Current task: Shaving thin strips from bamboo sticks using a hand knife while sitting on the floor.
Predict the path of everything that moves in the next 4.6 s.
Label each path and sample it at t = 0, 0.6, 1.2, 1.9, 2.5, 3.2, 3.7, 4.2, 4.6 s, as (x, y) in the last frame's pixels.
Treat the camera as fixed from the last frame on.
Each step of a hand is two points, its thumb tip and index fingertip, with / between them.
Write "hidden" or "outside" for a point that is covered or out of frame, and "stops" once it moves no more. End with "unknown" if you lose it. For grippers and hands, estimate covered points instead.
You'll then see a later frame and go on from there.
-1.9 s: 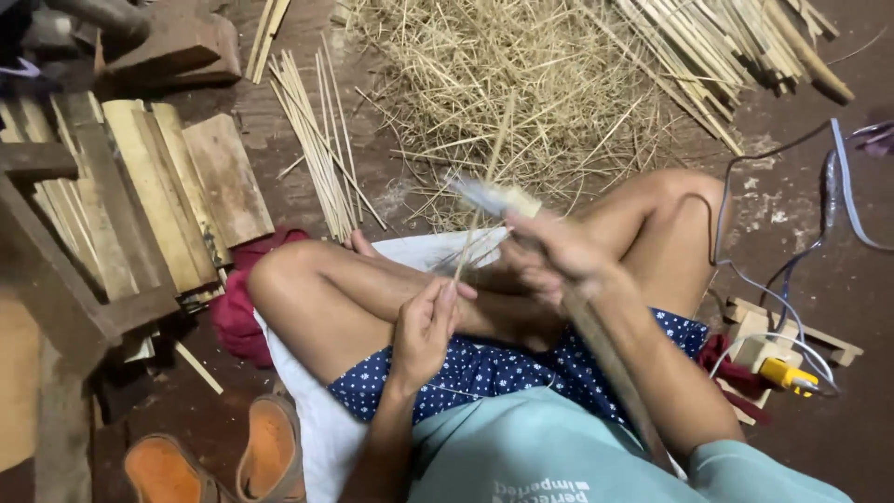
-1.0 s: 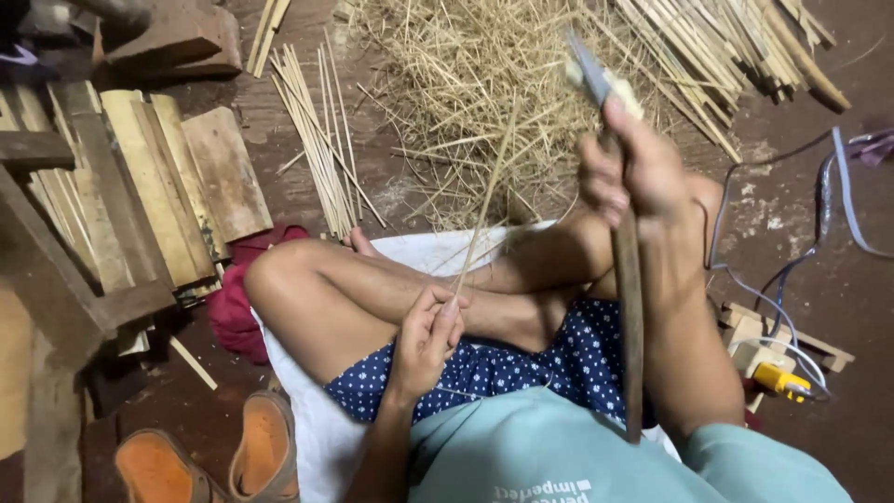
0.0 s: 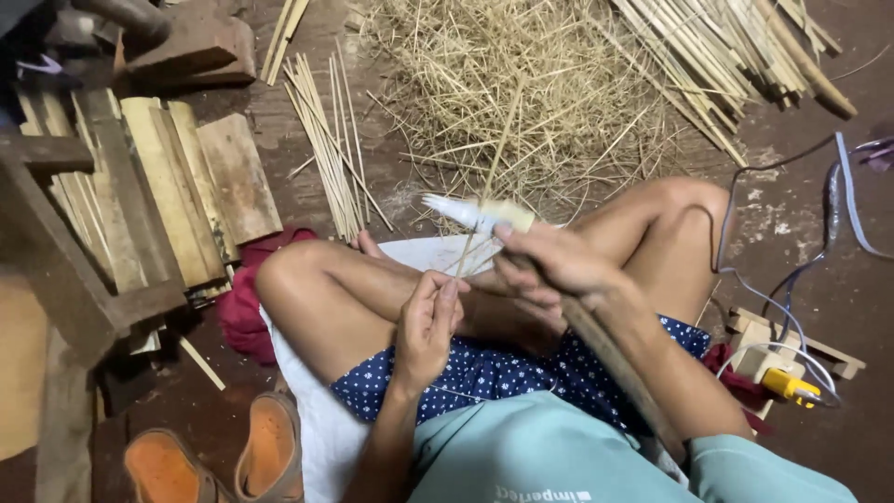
long-handled knife: (576, 310) (559, 346) (561, 352) (566, 352) (606, 217) (654, 232) (650, 253) (661, 267) (623, 288)
thin bamboo stick: (490, 184) (480, 177) (483, 180) (501, 184) (514, 229) (539, 236) (465, 229) (474, 236) (425, 227)
left hand: (449, 285)/(469, 291) (446, 277)/(469, 288) (449, 284)/(470, 299) (454, 277)/(473, 296) (468, 310)/(477, 311) (454, 322)/(456, 309) (358, 274)/(344, 265) (375, 284)/(341, 249) (412, 248)/(389, 235)
right hand: (500, 230)/(527, 275) (486, 269)/(505, 313) (486, 265)/(520, 319) (504, 274)/(507, 305) (564, 136)/(587, 96) (656, 130)/(707, 54) (660, 160)/(692, 100) (672, 185)/(675, 174) (628, 208)/(654, 134)

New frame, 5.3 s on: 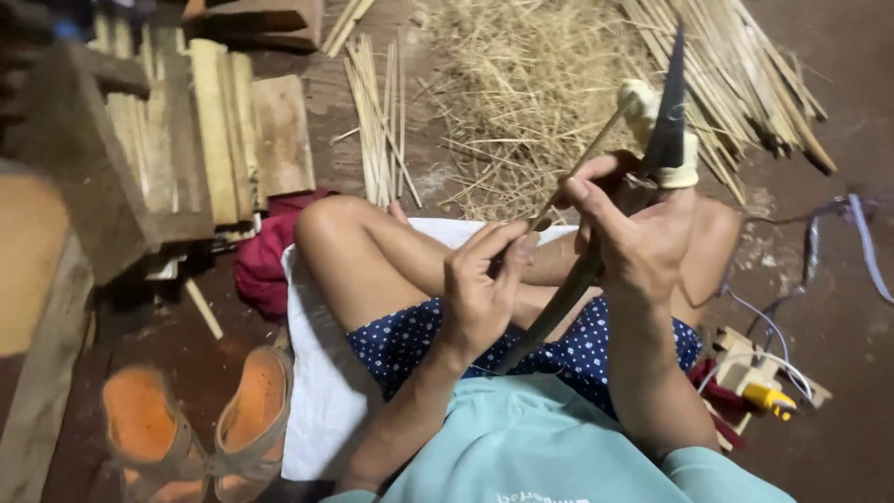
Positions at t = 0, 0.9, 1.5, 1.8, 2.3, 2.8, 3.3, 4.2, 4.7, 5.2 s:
long-handled knife: (615, 224) (610, 217) (581, 349) (581, 347) (578, 346) (633, 277) (557, 336) (590, 232) (604, 229) (603, 184)
thin bamboo stick: (562, 189) (578, 165) (569, 161) (567, 173) (556, 182) (527, 218) (511, 181) (517, 228) (525, 228) (525, 201)
left hand: (529, 238)/(542, 239) (507, 267)/(525, 251) (497, 257)/(513, 261) (493, 260)/(507, 266) (484, 267)/(500, 274) (459, 285)/(475, 287) (460, 267)/(476, 263) (465, 294)/(470, 281) (465, 284)/(473, 275) (475, 256)/(475, 246)
right hand: (570, 166)/(591, 159) (582, 150)/(611, 133) (533, 271)/(500, 245) (540, 265)/(509, 277) (523, 270)/(527, 308) (609, 171)/(594, 145) (511, 263)/(511, 302) (572, 173)/(594, 120) (584, 185)/(632, 129) (592, 110)/(646, 52)

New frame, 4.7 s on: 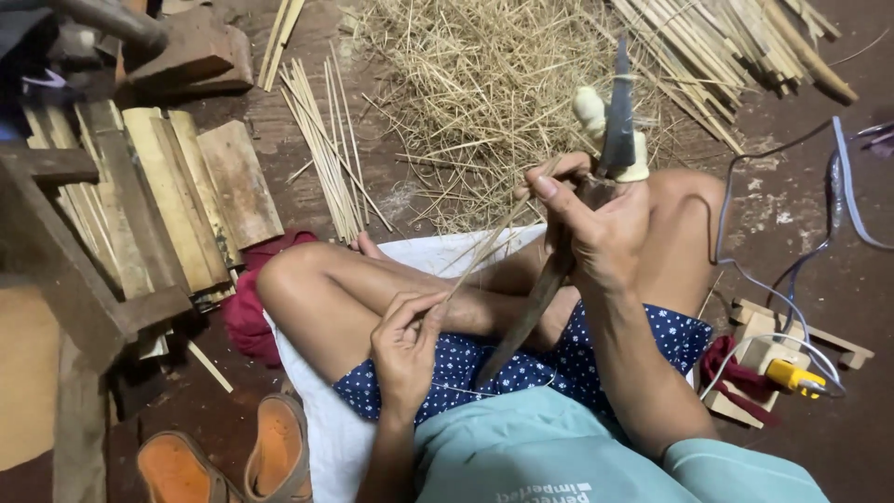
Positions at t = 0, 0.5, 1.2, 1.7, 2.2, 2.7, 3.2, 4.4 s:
long-handled knife: (576, 231) (564, 180) (463, 223) (519, 183) (615, 154) (650, 148) (731, 123) (539, 166)
thin bamboo stick: (492, 240) (484, 212) hidden hidden hidden hidden hidden hidden
left hand: (445, 306)/(452, 295) (449, 276)/(447, 264) (371, 161)/(366, 162) (450, 183)/(450, 172) (518, 216)/(518, 214) (563, 111)/(562, 108) (672, 51)/(687, 63) outside
right hand: (541, 187)/(589, 105) (531, 101)/(583, 12) (410, 163)/(430, 135) (481, 94)/(485, 85) (622, 28)/(606, 72) (665, 48)/(693, 12) (803, 21)/(770, 42) (479, 134)/(546, 26)

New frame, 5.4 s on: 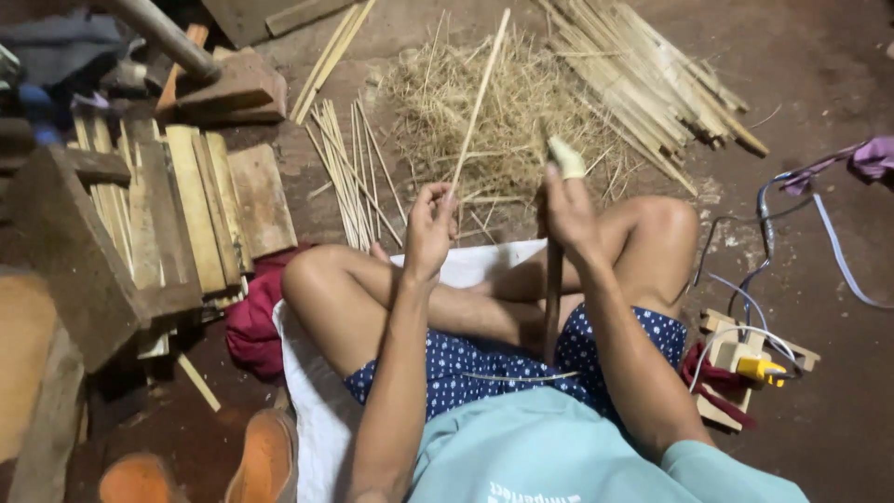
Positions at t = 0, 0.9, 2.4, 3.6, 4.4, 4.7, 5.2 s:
long-handled knife: (555, 240) (526, 281) (524, 278) (521, 267) (527, 275) (535, 259) (534, 268)
thin bamboo stick: (476, 109) (501, 102) (488, 125) (472, 109) (475, 124) (480, 140) (467, 147)
left hand: (451, 196)/(455, 186) (442, 202)/(456, 219) (435, 219)/(446, 232) (439, 206)/(455, 226) (441, 217)/(459, 238) (435, 230)/(447, 250) (437, 237)/(450, 256)
right hand: (550, 163)/(540, 154) (482, 227)/(479, 240) (468, 224)/(472, 243) (469, 208)/(478, 230) (472, 217)/(484, 241) (477, 186)/(482, 212) (475, 198)/(483, 216)

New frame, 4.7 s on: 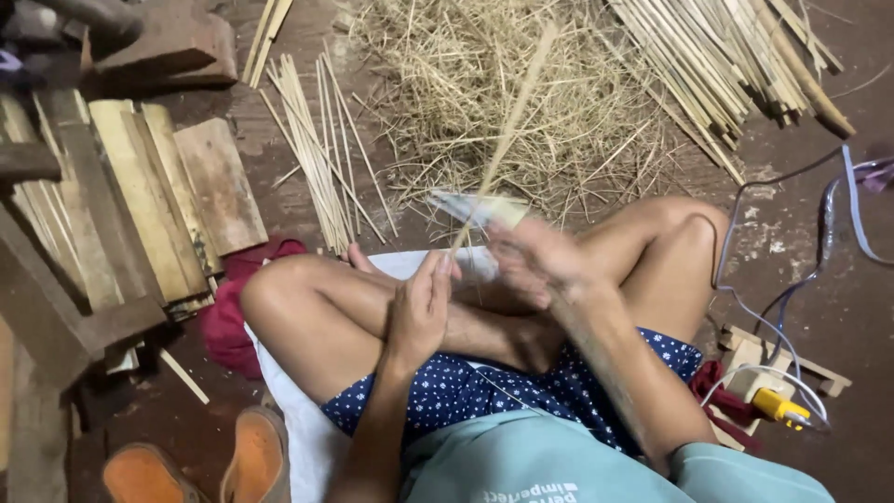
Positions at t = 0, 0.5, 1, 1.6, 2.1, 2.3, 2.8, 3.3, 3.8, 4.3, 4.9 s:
long-handled knife: (562, 310) (559, 325) (645, 233) (619, 278) (546, 337) (590, 299) (660, 224) (564, 314) (586, 297) (630, 260) (565, 330)
thin bamboo stick: (503, 142) (485, 146) (471, 208) (509, 209) (497, 143) (513, 168) (472, 219) (512, 139) (498, 142) (511, 211) (516, 141)
left hand: (442, 262)/(456, 281) (444, 264)/(459, 284) (426, 314)/(439, 331) (445, 298)/(458, 329) (449, 258)/(468, 280) (452, 274)/(467, 301) (427, 321)/(436, 333) (456, 263)/(466, 284) (453, 259)/(464, 278) (453, 303)/(459, 320) (457, 264)/(468, 292)
right hand: (495, 208)/(500, 242) (492, 225)/(501, 249) (632, 87)/(602, 65) (554, 150)/(565, 177) (479, 254)/(507, 289) (526, 209)/(494, 190) (661, 70)/(634, 55) (499, 234)/(512, 264) (523, 202)/(543, 227) (588, 104)/(592, 145) (500, 235)/(513, 270)

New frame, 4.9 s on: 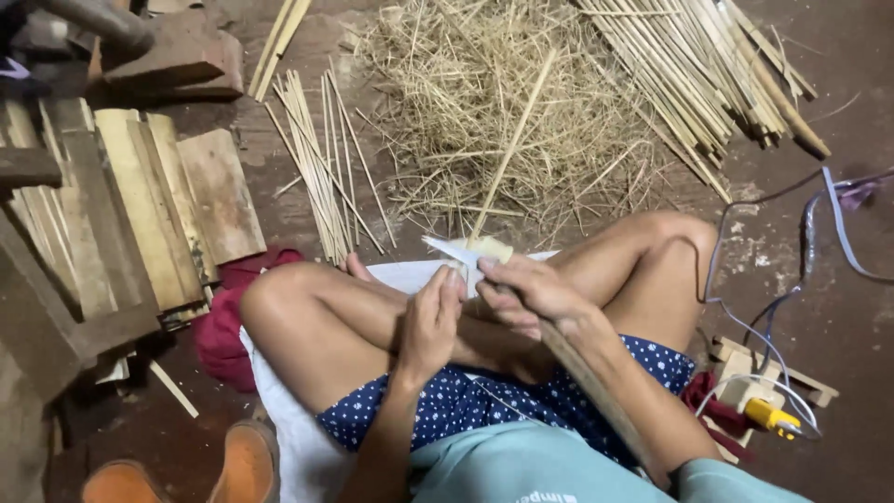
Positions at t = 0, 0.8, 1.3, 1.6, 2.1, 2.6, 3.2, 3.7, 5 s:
long-handled knife: (556, 342) (550, 341) (629, 262) (541, 352) (616, 253) (549, 348) (607, 271) (565, 322) (586, 313)
thin bamboo stick: (506, 161) (498, 151) (448, 238) (485, 152) (481, 244) (483, 164) (455, 236) (485, 189) (483, 209)
left hand: (450, 279)/(461, 306) (450, 265)/(467, 296) (410, 330)/(430, 349) (442, 271)/(462, 290) (425, 342)/(437, 363) (441, 286)/(458, 306) (418, 332)/(439, 345) (437, 303)/(452, 324) (446, 317)/(463, 335)
right hand: (491, 251)/(505, 284) (482, 261)/(508, 302) (599, 110)/(604, 142) (476, 265)/(495, 302) (591, 117)/(562, 103) (477, 274)/(501, 313) (571, 148)/(552, 135) (495, 238)/(465, 229) (524, 182)/(541, 234)

